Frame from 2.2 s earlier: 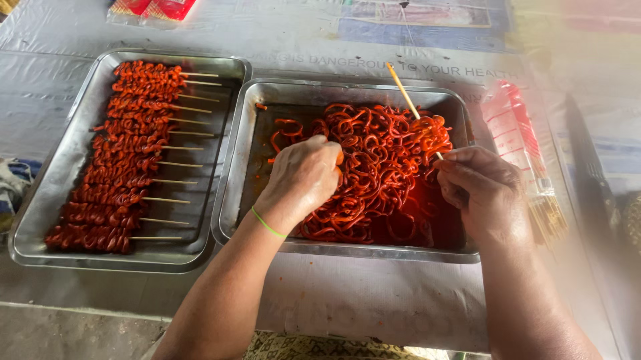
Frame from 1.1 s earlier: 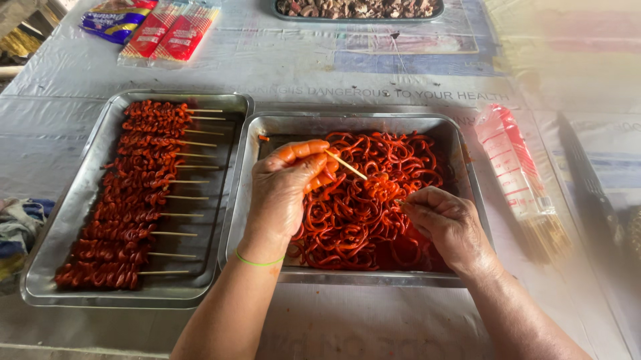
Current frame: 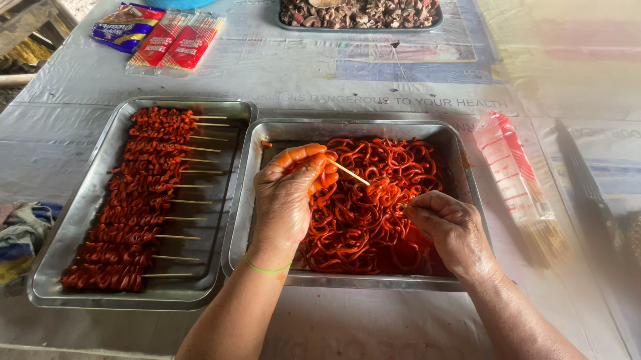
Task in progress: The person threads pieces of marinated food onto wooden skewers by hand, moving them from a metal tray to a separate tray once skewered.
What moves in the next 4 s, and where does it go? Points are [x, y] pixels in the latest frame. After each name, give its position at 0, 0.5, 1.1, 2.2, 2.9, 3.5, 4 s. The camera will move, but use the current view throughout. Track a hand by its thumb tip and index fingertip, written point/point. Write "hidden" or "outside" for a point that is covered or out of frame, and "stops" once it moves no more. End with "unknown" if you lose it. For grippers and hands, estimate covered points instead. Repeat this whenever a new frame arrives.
red marinated intestine strand: [325, 175] [328, 176] [346, 182] [332, 177] [338, 178] [333, 178] [332, 178]
left hand: [316, 159]/[320, 150] [318, 160]/[320, 150] [341, 173]/[348, 167] [318, 162]/[323, 154] [325, 163]/[331, 158] [319, 162]/[322, 156] [322, 160]/[325, 153]
right hand: [412, 211]/[407, 210] [409, 213]/[405, 215] [412, 207]/[407, 207] [409, 207]/[407, 201] [422, 202]/[422, 195] [422, 203]/[430, 198] [409, 209]/[413, 204]

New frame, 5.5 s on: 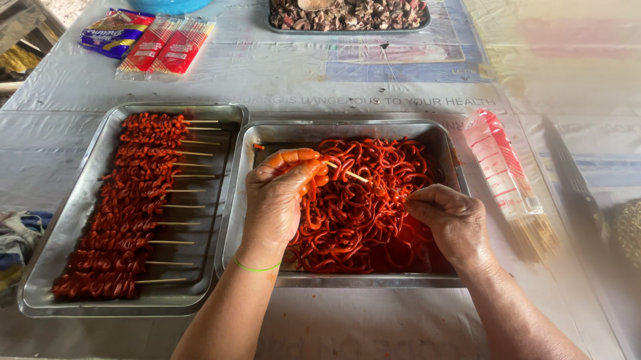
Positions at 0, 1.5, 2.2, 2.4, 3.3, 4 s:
left hand: [308, 163]/[311, 155] [309, 163]/[311, 153] [320, 168]/[321, 160] [326, 171]/[330, 160] [306, 163]/[309, 155] [309, 165]/[313, 156]

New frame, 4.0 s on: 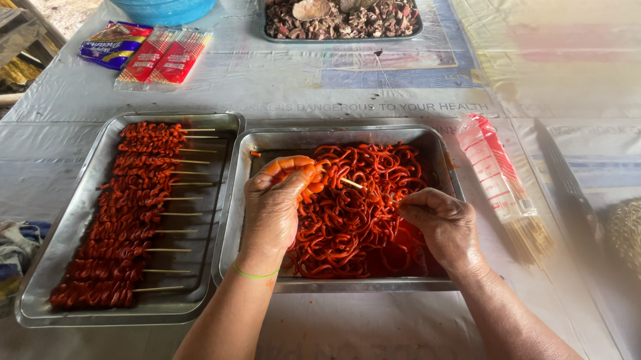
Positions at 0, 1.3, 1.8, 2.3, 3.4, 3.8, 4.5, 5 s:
right hand: [401, 211]/[401, 203] [407, 204]/[409, 198] [403, 205]/[405, 200] [401, 209]/[401, 202] [393, 213]/[391, 209] [389, 214]/[388, 210] [410, 201]/[410, 194] [408, 203]/[410, 198]

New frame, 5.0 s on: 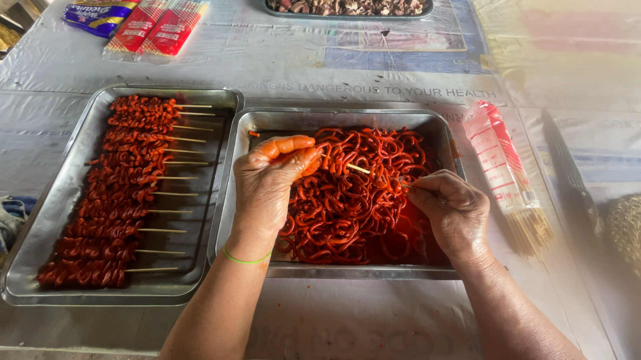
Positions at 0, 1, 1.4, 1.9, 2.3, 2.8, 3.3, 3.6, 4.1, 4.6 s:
wooden skewer with red marinated intestine: [370, 173] [366, 173] [362, 174] [370, 171] [373, 173] [370, 177] [368, 177] [368, 178] [360, 174] [356, 179]
left hand: [307, 151]/[308, 140] [316, 157]/[317, 142] [318, 152]/[320, 136] [318, 153]/[319, 147] [310, 153]/[316, 144] [313, 154]/[315, 144] [322, 157]/[324, 149] [322, 159]/[320, 150] [313, 149]/[315, 138] [315, 151]/[315, 138]
right hand: [411, 192]/[413, 188] [403, 197]/[403, 190] [394, 203]/[392, 199] [408, 190]/[407, 193] [412, 193]/[416, 184] [409, 195]/[413, 189] [408, 196]/[412, 191] [409, 197]/[414, 192] [397, 201]/[397, 195] [388, 210]/[387, 206]

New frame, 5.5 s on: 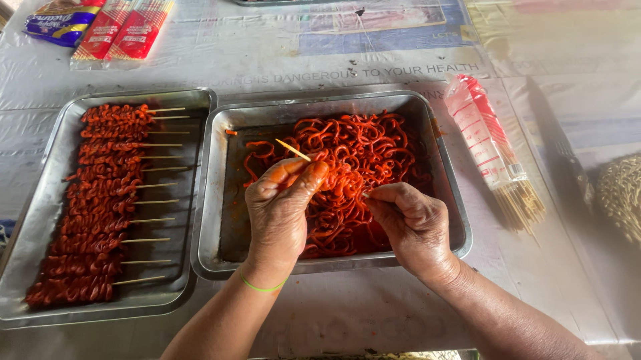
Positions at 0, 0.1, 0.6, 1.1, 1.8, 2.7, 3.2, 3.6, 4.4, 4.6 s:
wooden skewer with red marinated intestine: [334, 175] [334, 175] [329, 182] [335, 170] [407, 107] [392, 122] [344, 157] [339, 167] [332, 173] [333, 171]
red marinated intestine strand: [330, 172] [332, 173] [324, 178] [331, 167] [403, 96] [387, 112] [336, 152] [330, 162] [328, 169] [325, 167]
red marinated intestine strand: hidden hidden hidden hidden [300, 190] [267, 183] [291, 148] [296, 175] [283, 171] [289, 174]
left hand: [314, 173]/[314, 161] [318, 173]/[319, 163] [337, 182]/[339, 182] [321, 174]/[315, 151] [302, 192]/[302, 190] [272, 143]/[275, 131] [295, 140]/[296, 139] [293, 158]/[299, 146] [271, 151]/[274, 141] [277, 156]/[283, 146]
right hand: [369, 203]/[372, 199] [369, 203]/[372, 199] [367, 203]/[373, 198] [374, 195]/[375, 193] [430, 156]/[431, 158] [420, 166]/[418, 170] [388, 187]/[381, 184] [379, 193]/[375, 191] [382, 198]/[377, 195] [376, 196]/[373, 192]

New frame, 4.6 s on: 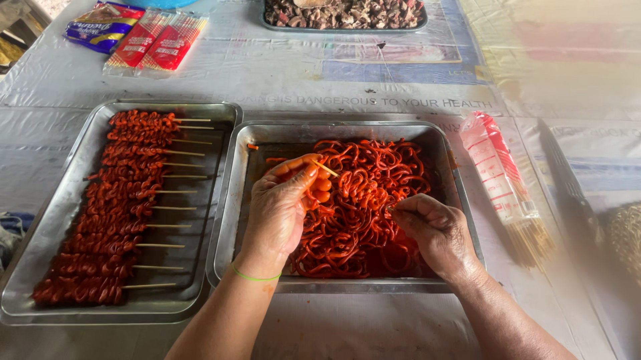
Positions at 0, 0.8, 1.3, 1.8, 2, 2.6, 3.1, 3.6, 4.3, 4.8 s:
wooden skewer with red marinated intestine: [356, 187] [354, 190] [353, 187] [372, 186] [366, 192] [368, 190] [361, 189] [373, 181] [361, 191] [359, 190]
red marinated intestine strand: [349, 183] [347, 186] [347, 183] [370, 186] [366, 192] [368, 189] [362, 189] [374, 182] [363, 191] [360, 190]
red marinated intestine strand: [317, 187] [312, 181] [327, 190] [316, 193] [316, 191] [322, 188] [327, 195] [325, 189] [319, 184] [317, 182]
left hand: [307, 169]/[312, 159] [301, 166]/[304, 157] [321, 174]/[323, 166] [310, 172]/[314, 167] [307, 171]/[313, 166] [310, 171]/[313, 163] [324, 178]/[330, 172] [311, 178]/[320, 171] [304, 170]/[311, 164] [302, 171]/[306, 161]
right hand: [397, 216]/[394, 212] [397, 218]/[396, 215] [392, 218]/[389, 212] [413, 206]/[414, 203] [411, 209]/[411, 204] [406, 209]/[408, 202] [398, 213]/[396, 207] [410, 205]/[413, 198] [408, 213]/[411, 208] [405, 213]/[409, 208]

